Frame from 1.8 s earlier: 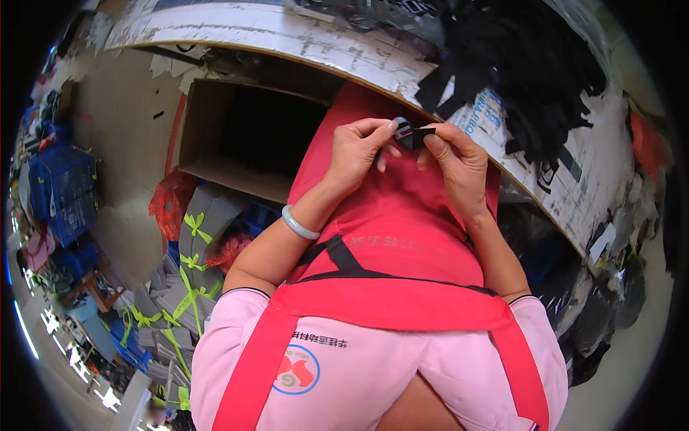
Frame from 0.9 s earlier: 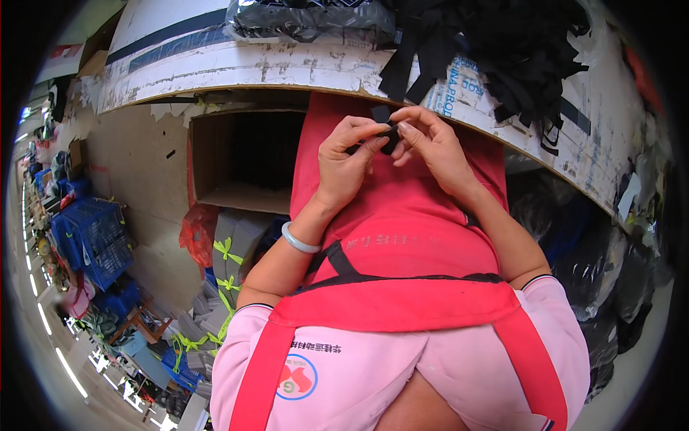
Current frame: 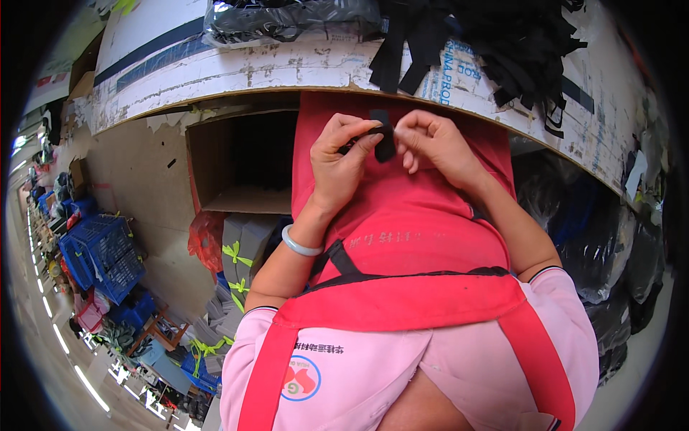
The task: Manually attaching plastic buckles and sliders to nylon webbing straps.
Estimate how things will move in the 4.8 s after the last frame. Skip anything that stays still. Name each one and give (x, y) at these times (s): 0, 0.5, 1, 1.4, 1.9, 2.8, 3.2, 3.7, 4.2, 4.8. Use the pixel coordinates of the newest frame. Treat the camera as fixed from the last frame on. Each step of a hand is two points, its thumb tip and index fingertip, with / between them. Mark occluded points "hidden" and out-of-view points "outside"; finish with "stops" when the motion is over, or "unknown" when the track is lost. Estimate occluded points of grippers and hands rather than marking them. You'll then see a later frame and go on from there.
black webbing strap: (383, 140) (388, 157) (389, 154) (391, 152) (397, 151) hidden hidden hidden hidden hidden
black plastic buckle: (385, 129) (388, 140) (389, 138) (396, 157) (399, 162) hidden hidden hidden hidden hidden
black plastic buckle: hidden hidden hidden hidden hidden (414, 128) (395, 131) (360, 128) (366, 132) (369, 142)
black webbing strap: hidden hidden hidden hidden hidden hidden hidden (407, 80) (409, 118) (409, 175)
left hand: (376, 139)/(375, 125) (383, 147)/(384, 138) (382, 151)/(384, 140) (389, 164)/(393, 152) (393, 169)/(396, 160) (388, 171)/(392, 168) (387, 143)/(392, 135) (357, 124)/(361, 123) (358, 127)/(372, 119) (362, 138)/(375, 132)
right hand: (400, 130)/(396, 135) (400, 145)/(402, 146) (405, 130)/(401, 138) (400, 140)/(398, 143) (401, 134)/(402, 135) (417, 132)/(409, 114) (404, 134)/(391, 121) (399, 90)/(393, 69) (407, 104)/(396, 94) (389, 135)/(387, 146)

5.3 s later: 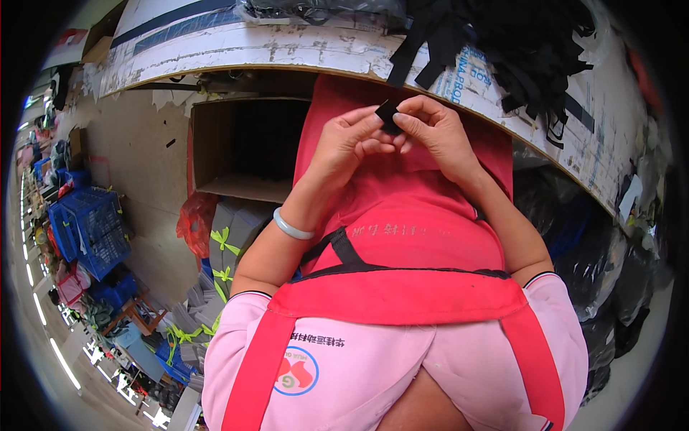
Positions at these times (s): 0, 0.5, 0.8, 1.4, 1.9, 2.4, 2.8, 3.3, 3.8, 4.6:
black plastic buckle: (385, 119) (381, 113) (382, 115) (390, 133) (396, 147) (290, 157) hidden hidden hidden hidden
black webbing strap: (389, 116) (394, 134) (394, 137) (387, 143) (394, 150) (290, 147) hidden hidden hidden hidden
handful of black plastic buckles: hidden hidden hidden hidden hidden hidden hidden outside outside (378, 128)
left hand: (377, 116)/(386, 112) (376, 116)/(378, 109) (379, 119)/(380, 109) (382, 141)/(386, 129) (387, 154)/(391, 141) (286, 166)/(282, 146) outside outside outside (400, 123)/(392, 104)
right hand: (400, 118)/(395, 113) (401, 130)/(407, 136) (398, 132)/(405, 139) (402, 123)/(397, 131) (404, 123)/(402, 120) (384, 138)/(381, 128) (389, 144)/(385, 139) (393, 141)/(390, 138) (393, 140)/(390, 138) (400, 113)/(404, 123)

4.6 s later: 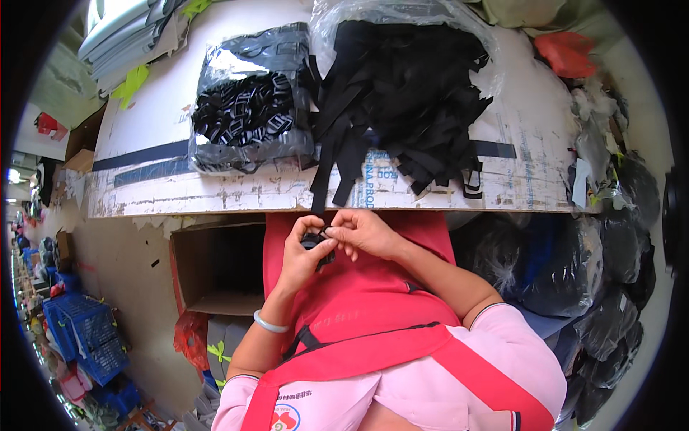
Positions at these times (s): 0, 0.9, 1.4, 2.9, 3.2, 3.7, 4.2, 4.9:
handful of black plastic buckles: (317, 247) (302, 244) (312, 246) (318, 250) (315, 250) (321, 254) (319, 252) (313, 255)
black plastic buckle: hidden (310, 218) (326, 225) (332, 230) (331, 231) (329, 228) (326, 224) (331, 232)
black webbing strap: hidden (344, 186) (360, 201) (339, 234) (335, 235) (334, 233) (341, 234) (336, 244)
left hand: (332, 238)/(323, 224) (305, 224)/(311, 221) (321, 229)/(323, 225) (328, 242)/(329, 228) (332, 244)/(330, 226) (321, 229)/(327, 228) (322, 231)/(323, 228) (328, 243)/(327, 235)
right hand: (329, 231)/(335, 236) (352, 203)/(351, 183) (365, 196)/(363, 190) (342, 222)/(337, 221) (340, 229)/(336, 225) (339, 232)/(334, 228) (348, 228)/(344, 223) (342, 228)/(336, 222)

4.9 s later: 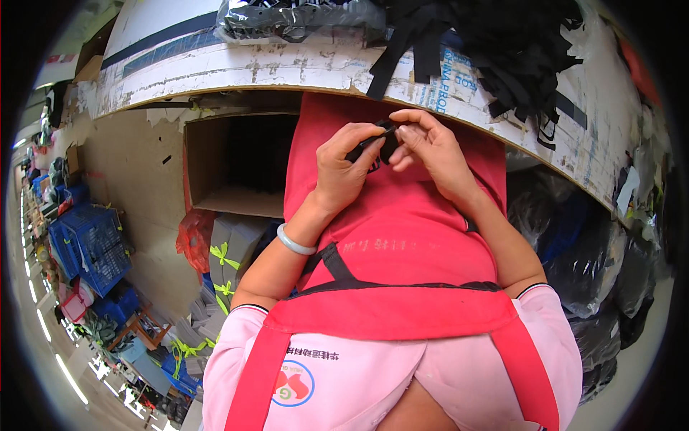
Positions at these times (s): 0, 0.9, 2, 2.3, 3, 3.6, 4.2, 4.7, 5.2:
handful of black plastic buckles: (358, 152) (373, 186) (349, 171) (346, 164) (350, 153) (347, 151) (349, 152) (354, 161) (339, 146)
black plastic buckle: (386, 128) (396, 151) hidden hidden hidden hidden hidden hidden hidden
black webbing strap: (390, 144) (396, 129) hidden hidden hidden hidden hidden hidden hidden
black plastic buckle: hidden hidden (367, 147) (359, 138) (372, 137) (372, 134) (377, 131) (374, 132) (370, 132)
black webbing strap: hidden hidden (382, 85) (411, 83) (393, 163) (397, 168) (391, 169) (382, 141) (381, 147)
left hand: (380, 142)/(381, 131) (393, 180)/(395, 175) (358, 141)/(371, 141) (350, 135)/(367, 131) (373, 144)/(378, 149) (368, 145)/(365, 136) (370, 144)/(367, 135) (371, 132)/(377, 134) (367, 136)/(368, 130)
right hand: (403, 127)/(393, 118) (405, 109)/(411, 106) (389, 97)/(382, 81) (414, 82)/(396, 66) (390, 145)/(392, 155) (390, 139)/(389, 148) (388, 134)/(386, 137) (392, 136)/(391, 131) (387, 147)/(398, 158)

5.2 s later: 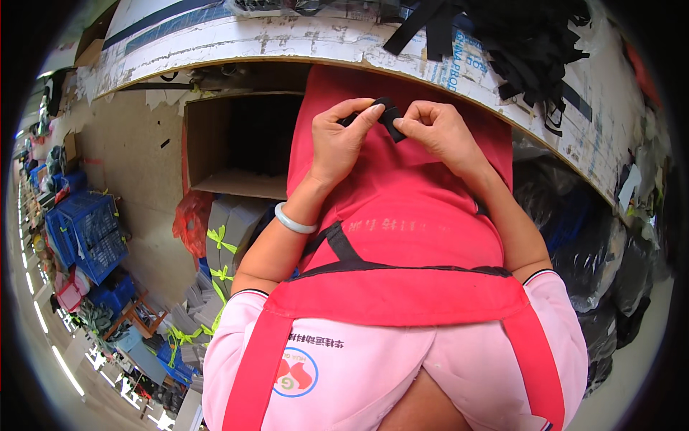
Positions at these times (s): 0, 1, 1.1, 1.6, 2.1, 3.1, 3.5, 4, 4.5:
handful of black plastic buckles: (349, 120) (361, 149) (362, 150) (365, 153) (364, 155) (352, 156) (345, 154) (350, 156) (334, 141)
black plastic buckle: (381, 107) (404, 142) (405, 143) (405, 143) (404, 145) hidden hidden hidden hidden
black webbing strap: (392, 123) (398, 118) (399, 121) (401, 120) (399, 123) hidden hidden (366, 85) hidden
left hand: (378, 110)/(379, 106) (397, 146)/(401, 137) (399, 148)/(402, 137) (399, 148)/(402, 137) (398, 150)/(400, 140) (352, 112)/(364, 121) (339, 110)/(355, 113) (351, 113)/(363, 119) (323, 98)/(338, 108)
right hand: (398, 123)/(409, 134) (409, 105)/(403, 108) (408, 104)/(404, 106) (408, 102)/(408, 105) (410, 102)/(408, 99) (364, 104)/(348, 83) (404, 109)/(407, 87) (374, 101)/(370, 88) (367, 127)/(363, 135)

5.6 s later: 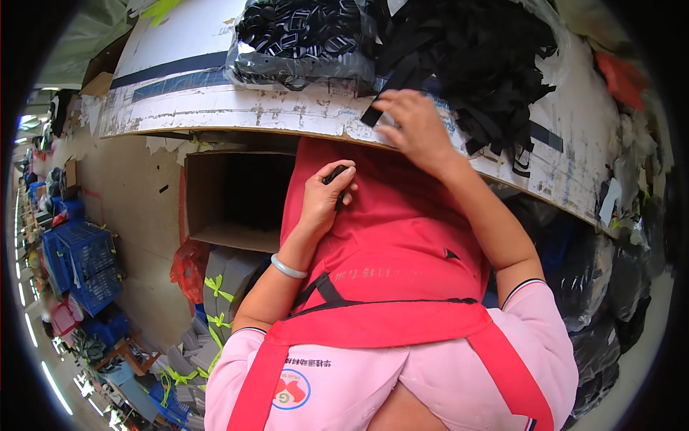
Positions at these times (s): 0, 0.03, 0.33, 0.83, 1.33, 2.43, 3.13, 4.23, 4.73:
handful of black plastic buckles: (338, 185) (338, 185) (331, 175) (337, 175) (376, 172) (354, 177) (349, 197) (343, 189) (347, 202)
black webbing strap: (385, 97) (382, 100) (385, 129) (431, 117) (428, 110) (411, 189) (366, 189) (375, 189) (378, 195)
black webbing strap: hidden hidden hidden hidden (416, 153) (358, 145) (371, 149) (349, 157) (355, 166)
black plastic buckle: hidden hidden (341, 164) (360, 152) (402, 159) (380, 152) (374, 158) (376, 180) (379, 193)
left hand: (351, 172)/(352, 166) (353, 172)/(352, 165) (350, 169)/(348, 162) (356, 160)/(362, 165) (400, 168)/(398, 160) (376, 165)/(374, 153) (362, 163)/(377, 166) (368, 187)/(369, 175) (373, 199)/(373, 188)
right hand: (390, 125)/(386, 105) (379, 134)/(375, 111) (381, 146)/(375, 139) (433, 99)/(432, 86) (434, 77)/(428, 71) (400, 156)/(396, 167) (384, 171)/(381, 166) (390, 170)/(385, 176) (384, 170)/(382, 174)

